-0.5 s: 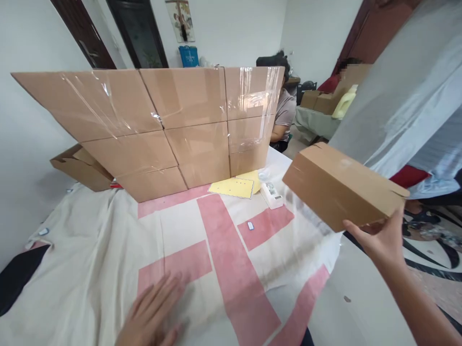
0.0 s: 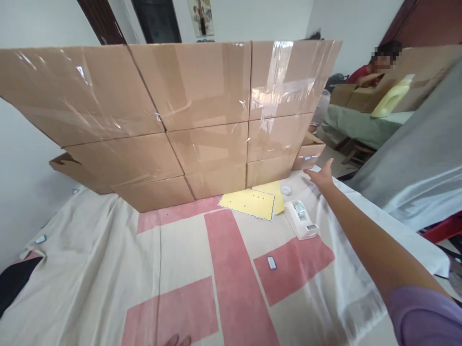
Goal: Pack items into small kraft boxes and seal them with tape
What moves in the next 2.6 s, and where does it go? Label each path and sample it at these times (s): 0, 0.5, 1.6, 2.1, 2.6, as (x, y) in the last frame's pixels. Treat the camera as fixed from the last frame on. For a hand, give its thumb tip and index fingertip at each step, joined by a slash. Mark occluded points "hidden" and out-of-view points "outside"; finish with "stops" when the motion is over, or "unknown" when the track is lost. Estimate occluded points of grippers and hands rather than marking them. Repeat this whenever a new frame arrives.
blue-edged white label sticker: (272, 262) (272, 262) (253, 195) (246, 200) (190, 244)

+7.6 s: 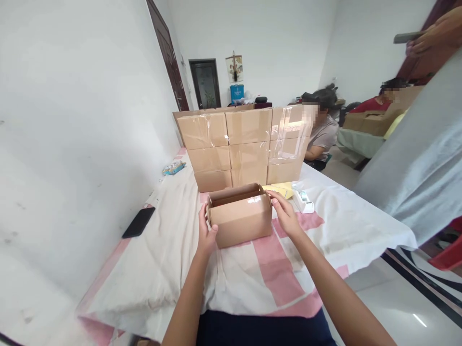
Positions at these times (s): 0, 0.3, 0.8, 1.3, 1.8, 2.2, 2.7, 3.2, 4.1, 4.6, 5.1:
left hand: (214, 224)/(206, 204) (226, 218)/(219, 205) (233, 226)/(228, 218) (217, 217)/(215, 203) (233, 215)/(235, 207) (245, 224)/(236, 209) (244, 226)/(236, 210) stops
right hand: (273, 199)/(263, 191) (273, 201)/(264, 192) (273, 206)/(265, 195) (263, 208)/(261, 198) (263, 211)/(269, 192) (313, 195)/(311, 201) (302, 195)/(304, 199) unknown

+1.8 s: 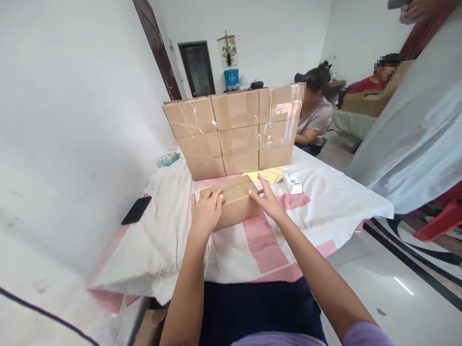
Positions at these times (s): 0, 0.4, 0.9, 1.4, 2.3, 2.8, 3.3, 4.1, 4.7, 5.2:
strip of clear tape: hidden hidden hidden hidden (295, 187) (297, 188) (296, 189) (243, 187) stops
left hand: (220, 195)/(223, 188) (234, 203)/(225, 190) (232, 205)/(225, 191) (233, 206)/(226, 192) (233, 207)/(226, 192) (233, 207)/(225, 193) (234, 207)/(227, 192) (237, 206)/(228, 192) stops
right hand: (250, 190)/(256, 173) (302, 175)/(300, 181) (292, 177)/(294, 180) unknown

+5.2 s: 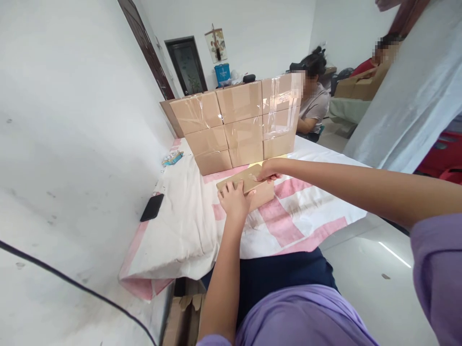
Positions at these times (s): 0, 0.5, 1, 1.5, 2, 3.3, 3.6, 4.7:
small kraft box: (247, 189) (242, 188) (240, 173) (238, 173) (239, 174) stops
blue-edged white label sticker: (271, 165) (271, 165) (271, 165) (270, 164) (271, 162) (263, 172) (263, 172) (261, 176)
strip of clear tape: (253, 178) (245, 176) (245, 176) (245, 176) (245, 176) (239, 173) stops
left hand: (252, 189)/(241, 180) (242, 189)/(234, 176) (245, 182)/(239, 168) (242, 184)/(238, 167) (243, 184)/(239, 169) stops
right hand: (256, 183)/(264, 181) (280, 197)/(278, 194) (273, 163)/(269, 161) (272, 163)/(270, 161) (271, 162)/(269, 161) (263, 173)/(261, 170) (262, 175)/(265, 172) (260, 174)/(262, 173)

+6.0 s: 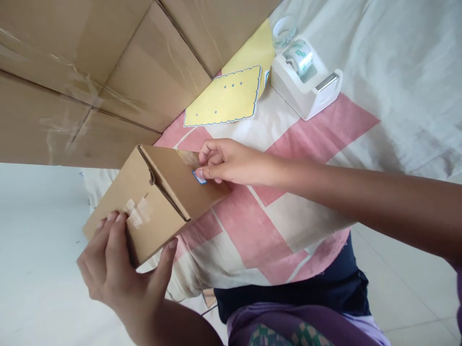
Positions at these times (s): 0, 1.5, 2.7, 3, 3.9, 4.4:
small kraft box: (155, 202) (159, 195) (157, 193) (149, 197) (139, 248) (114, 291)
blue-edged white label sticker: (199, 177) (197, 169) (197, 167) (199, 166) (178, 233) (159, 291)
strip of clear tape: (137, 212) (135, 198) (140, 194) (143, 192) (160, 224) (94, 270)
left hand: (177, 235)/(120, 215) (166, 224)/(119, 201) (170, 220)/(125, 196) (170, 219)/(125, 196) (161, 263)/(124, 236) (117, 306)/(82, 267)
right hand: (194, 174)/(205, 166) (203, 168)/(205, 180) (195, 156)/(197, 166) (193, 165)/(201, 172) (178, 231)/(166, 179) (146, 317)/(126, 241)

